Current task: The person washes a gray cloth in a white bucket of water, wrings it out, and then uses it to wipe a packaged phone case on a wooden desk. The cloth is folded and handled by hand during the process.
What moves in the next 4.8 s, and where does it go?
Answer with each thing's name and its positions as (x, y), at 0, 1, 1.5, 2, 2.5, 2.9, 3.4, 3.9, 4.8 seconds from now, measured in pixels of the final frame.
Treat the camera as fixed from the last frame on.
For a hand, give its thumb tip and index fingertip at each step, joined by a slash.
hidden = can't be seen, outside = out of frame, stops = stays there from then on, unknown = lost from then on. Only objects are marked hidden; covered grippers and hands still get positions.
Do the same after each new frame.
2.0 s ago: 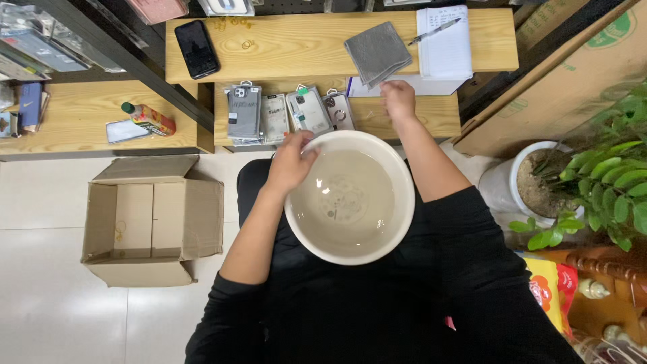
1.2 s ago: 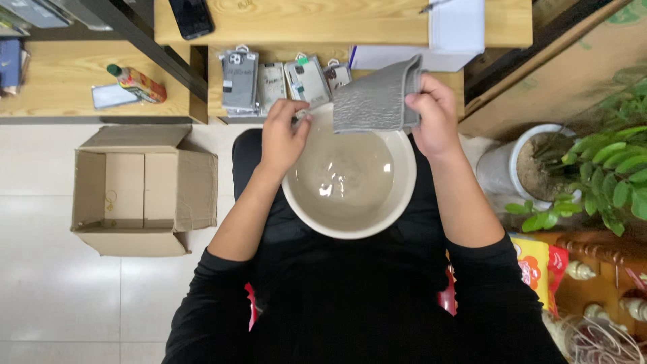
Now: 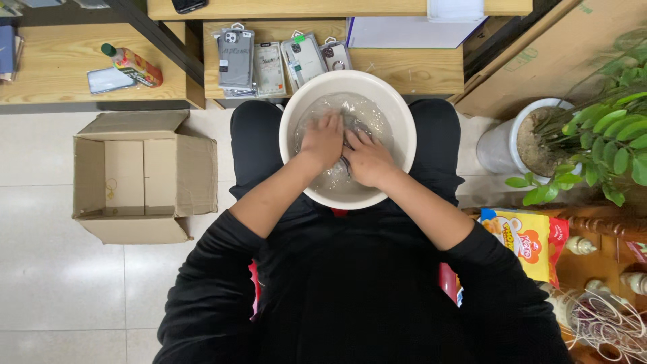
gray cloth: (347, 140) (344, 141) (353, 148) (357, 150) (342, 149) (342, 138) (349, 138) (353, 146) (345, 143)
left hand: (332, 147)/(341, 123) (332, 138)/(328, 143) (345, 116)/(349, 126) (355, 121)/(359, 131) (336, 108)/(337, 117) (329, 123)/(320, 133) (344, 112)/(349, 123) (349, 114)/(355, 124) (338, 112)/(343, 119)
right hand: (349, 170)/(341, 151) (359, 126)/(359, 133) (352, 114)/(349, 120) (355, 107)/(348, 115) (342, 120)/(342, 133) (355, 127)/(360, 134) (349, 103)/(345, 113) (355, 103)/(348, 113) (344, 116)/(343, 130)

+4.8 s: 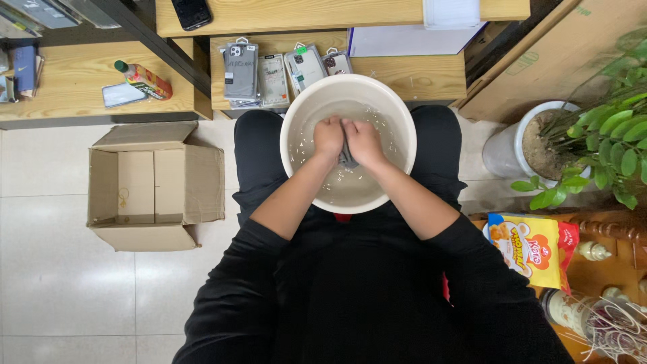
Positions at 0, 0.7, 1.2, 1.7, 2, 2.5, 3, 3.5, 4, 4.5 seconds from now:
left hand: (337, 117)/(343, 124) (339, 116)/(338, 123) (345, 120)/(355, 132) (347, 120)/(358, 133) (345, 121)/(353, 132) (341, 116)/(348, 125) (337, 118)/(337, 130) (347, 122)/(351, 133) (342, 110)/(354, 121) (351, 112)/(360, 124)
right hand: (343, 121)/(342, 135) (348, 116)/(347, 124) (347, 112)/(340, 123) (349, 109)/(344, 118) (350, 115)/(343, 125) (347, 115)/(343, 128) (338, 124)/(347, 138) (355, 105)/(350, 119) (352, 109)/(345, 123) (355, 94)/(347, 109)

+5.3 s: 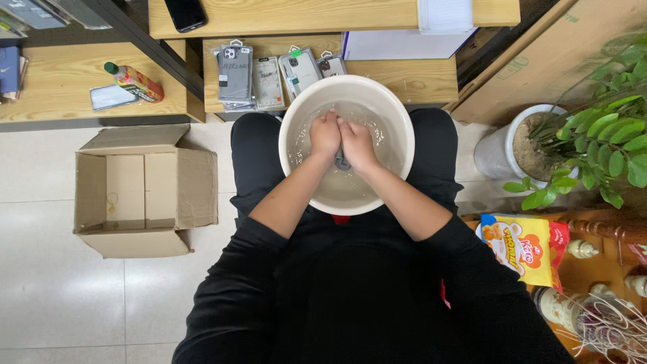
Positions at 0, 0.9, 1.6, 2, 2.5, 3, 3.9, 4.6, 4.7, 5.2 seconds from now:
gray cloth: (341, 152) (338, 136) (340, 130) (344, 143) (345, 138) (341, 149) (338, 158) (343, 143) (343, 140) (348, 137)
left hand: (335, 109)/(343, 121) (331, 116)/(336, 118) (341, 124)/(334, 123) (343, 128)/(341, 130) (310, 119)/(312, 122) (329, 136)/(323, 142) (336, 109)/(342, 122) (330, 142)/(314, 131) (326, 140)/(313, 134) (346, 112)/(354, 123)
right hand: (340, 121)/(333, 133) (340, 120)/(348, 121) (350, 112)/(344, 119) (337, 118)/(341, 126) (378, 116)/(376, 121) (357, 133)/(363, 130) (340, 123)/(335, 137) (358, 140)/(369, 131) (362, 136)/(370, 131) (356, 105)/(349, 112)

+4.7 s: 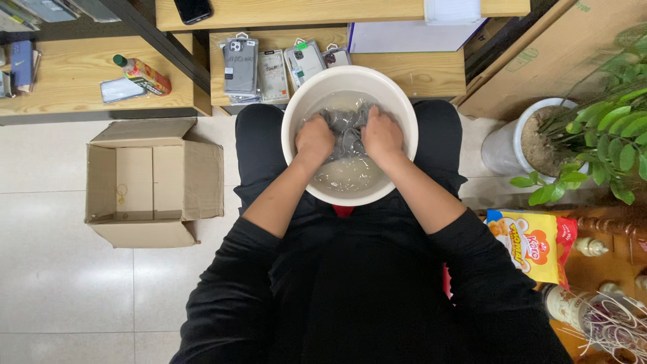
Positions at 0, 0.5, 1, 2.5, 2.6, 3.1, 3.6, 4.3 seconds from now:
gray cloth: (347, 132) (352, 130) (345, 149) (345, 130) (348, 127) (347, 138) (344, 147) (347, 144)
left hand: (330, 133)/(317, 127) (349, 104)/(358, 115) (344, 105)/(350, 118) (334, 116)/(324, 118) (331, 105)/(329, 114) (340, 101)/(351, 118) (340, 105)/(350, 118) (337, 124)/(328, 124)
right hand: (366, 129)/(373, 124) (360, 97)/(352, 105) (347, 115)/(340, 128) (359, 122)/(366, 119) (359, 113)/(362, 114) (356, 103)/(345, 112) (347, 117)/(337, 125) (346, 137)/(353, 131)

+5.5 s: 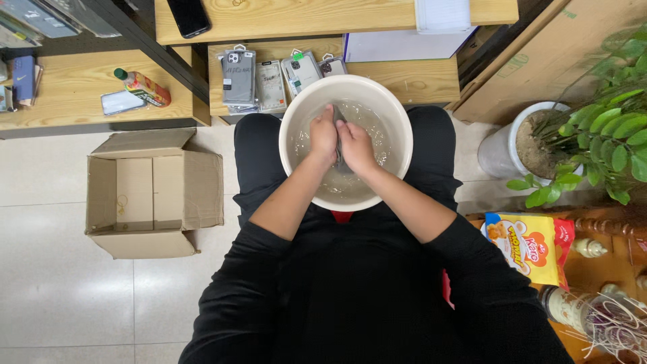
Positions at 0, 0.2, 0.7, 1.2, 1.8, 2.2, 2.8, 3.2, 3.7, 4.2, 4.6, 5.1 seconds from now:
gray cloth: (340, 144) (343, 147) (348, 143) (354, 138) (353, 129) (347, 133) (348, 143) (341, 150) (341, 138) (350, 139) (347, 151) (345, 163)
left hand: (331, 103)/(342, 116) (339, 115)/(331, 117) (331, 149)/(338, 133) (349, 139)/(346, 134) (321, 120)/(324, 121) (323, 135)/(322, 126) (348, 115)/(351, 122) (339, 112)/(346, 118) (320, 133)/(309, 125) (351, 117)/(356, 122) (345, 118)/(353, 125) (333, 139)/(326, 134)
right hand: (337, 121)/(335, 138) (346, 125)/(350, 129) (357, 152)/(360, 130) (357, 114)/(352, 112) (374, 107)/(368, 104) (359, 144)/(372, 130) (349, 107)/(342, 114) (347, 108)/(341, 122) (355, 136)/(363, 130) (355, 107)/(348, 111) (352, 128)/(345, 136) (353, 138)/(356, 141)

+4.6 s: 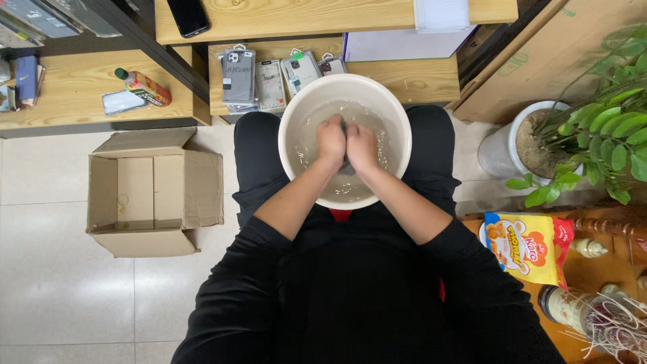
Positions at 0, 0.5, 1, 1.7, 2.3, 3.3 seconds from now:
gray cloth: (345, 148) (343, 160) (344, 161) (346, 136) (337, 134) (341, 126)
left hand: (343, 114)/(351, 122) (331, 135)/(324, 131) (321, 162)/(332, 140) (336, 147)/(334, 108) (347, 140)/(343, 117) (358, 150)/(345, 109)
right hand: (350, 124)/(342, 132) (351, 134)/(354, 137) (352, 140)/(353, 129) (351, 90)/(351, 87) (339, 92)/(341, 90) (348, 113)/(349, 110)

